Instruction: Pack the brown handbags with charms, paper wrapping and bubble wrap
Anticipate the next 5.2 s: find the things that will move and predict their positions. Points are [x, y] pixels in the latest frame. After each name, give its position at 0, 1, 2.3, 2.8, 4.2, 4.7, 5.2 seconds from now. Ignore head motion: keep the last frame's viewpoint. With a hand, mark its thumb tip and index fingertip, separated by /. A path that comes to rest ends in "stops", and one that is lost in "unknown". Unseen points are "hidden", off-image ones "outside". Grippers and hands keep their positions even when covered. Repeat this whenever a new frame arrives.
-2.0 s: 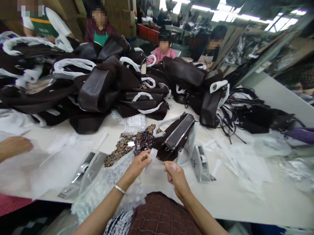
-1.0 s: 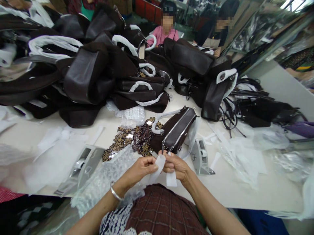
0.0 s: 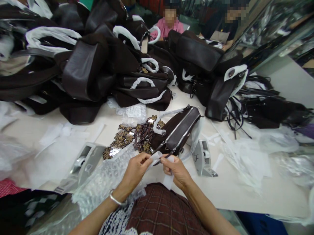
white paper strip: [155, 158] [150, 163] [149, 166] [149, 163] [160, 155] [161, 153] [162, 158]
white paper strip: [168, 180] [164, 178] [161, 174] [161, 175] hidden hidden hidden
left hand: [153, 160]/[153, 162] [154, 159]/[156, 157] [151, 168]/[152, 167] [152, 164]/[152, 159] [159, 160]/[155, 159] [163, 154]/[159, 155] [167, 151]/[167, 155]
right hand: [162, 159]/[162, 158] [161, 157]/[157, 153] [159, 155]/[159, 154] [158, 154]/[158, 154] [174, 154]/[168, 141] [173, 152]/[170, 143] [168, 153]/[161, 147]

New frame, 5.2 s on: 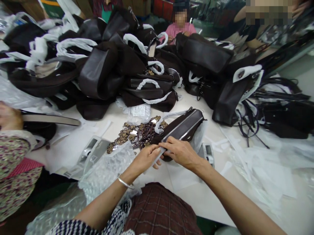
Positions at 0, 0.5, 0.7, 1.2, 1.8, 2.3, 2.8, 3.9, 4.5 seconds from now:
white paper strip: [158, 156] [154, 162] [153, 159] [155, 151] [158, 142] [154, 145] [152, 146] [146, 153] [155, 150]
left hand: [163, 148]/[164, 154] [162, 148]/[160, 155] [163, 145]/[161, 152] [158, 141]/[157, 148] [157, 145]/[157, 149] [155, 144]/[153, 150] [154, 148]/[151, 148] [152, 143]/[152, 147] [160, 151]/[157, 155]
right hand: [165, 151]/[159, 144] [164, 149]/[162, 148] [163, 148]/[160, 147] [162, 148]/[160, 146] [160, 143]/[158, 143] [156, 145]/[154, 142] [158, 146]/[154, 145] [160, 147]/[156, 146] [202, 150]/[199, 148]

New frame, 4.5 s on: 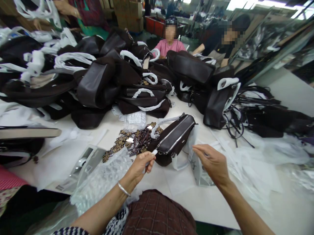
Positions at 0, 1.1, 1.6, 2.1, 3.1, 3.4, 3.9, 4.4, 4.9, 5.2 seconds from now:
left hand: [157, 155]/[154, 159] [157, 154]/[154, 158] [156, 153]/[154, 158] [156, 154]/[154, 158] [152, 153]/[151, 158] [154, 156]/[154, 158] [154, 153]/[152, 159] [150, 155]/[151, 159] stops
right hand: [195, 152]/[192, 150] [214, 177]/[211, 179] unknown

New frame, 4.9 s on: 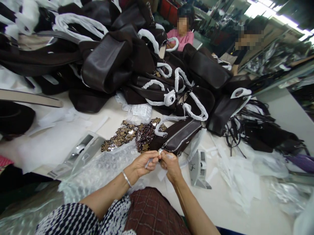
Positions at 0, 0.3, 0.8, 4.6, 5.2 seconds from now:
brown handbag with wrapped handles: [179, 138] [179, 138] [179, 138] [174, 123] [172, 166]
left hand: [160, 156]/[159, 158] [160, 154]/[159, 157] [150, 160]/[150, 159] [144, 117]/[155, 112] [168, 165]/[173, 157]
right hand: [162, 152]/[161, 155] [161, 151]/[160, 154] [164, 148]/[157, 150] [199, 164]/[201, 163] [214, 168]/[214, 166]

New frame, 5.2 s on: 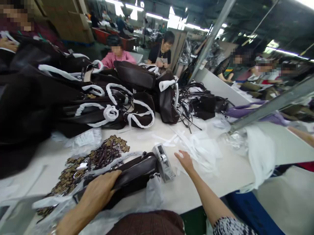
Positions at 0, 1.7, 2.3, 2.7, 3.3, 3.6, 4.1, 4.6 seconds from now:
brown handbag with wrapped handles: [125, 180] [123, 187] [113, 199] [81, 234] [81, 232] [78, 234] outside outside
narrow white paper tie: hidden hidden [160, 147] [135, 129] [123, 142] [159, 153] [102, 187] [86, 170]
left hand: [113, 183]/[120, 171] [87, 152]/[94, 161] [97, 148]/[104, 142] [89, 168]/[95, 160] [98, 184]/[110, 161] [85, 151]/[100, 138] [96, 182]/[106, 152] [67, 159]/[75, 163]
right hand: [176, 154]/[178, 152] [130, 141]/[132, 138] [143, 148]/[142, 144] [125, 149]/[123, 115] [127, 139]/[123, 135] [141, 167]/[143, 167] [84, 182]/[96, 181] [79, 188]/[98, 196]

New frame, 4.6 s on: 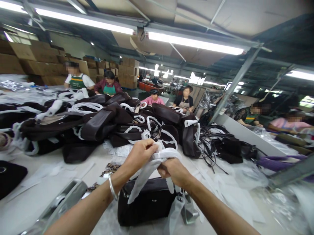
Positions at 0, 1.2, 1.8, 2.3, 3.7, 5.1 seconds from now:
brown handbag with wrapped handles: [148, 201] [173, 213] [189, 189] [183, 187] [160, 194] [134, 194]
narrow white paper tie: [161, 153] [180, 149] [180, 142] [175, 141] [172, 145] hidden
left hand: [157, 145]/[156, 150] [173, 144]/[173, 145] [178, 143]/[176, 145] [173, 143]/[173, 145] [172, 149]/[167, 144] [162, 155]/[169, 153]
right hand: [157, 161]/[163, 169] [182, 147]/[181, 151] [185, 140]/[180, 144] [183, 112]/[180, 114] [171, 134]/[170, 141] [154, 140]/[162, 149]

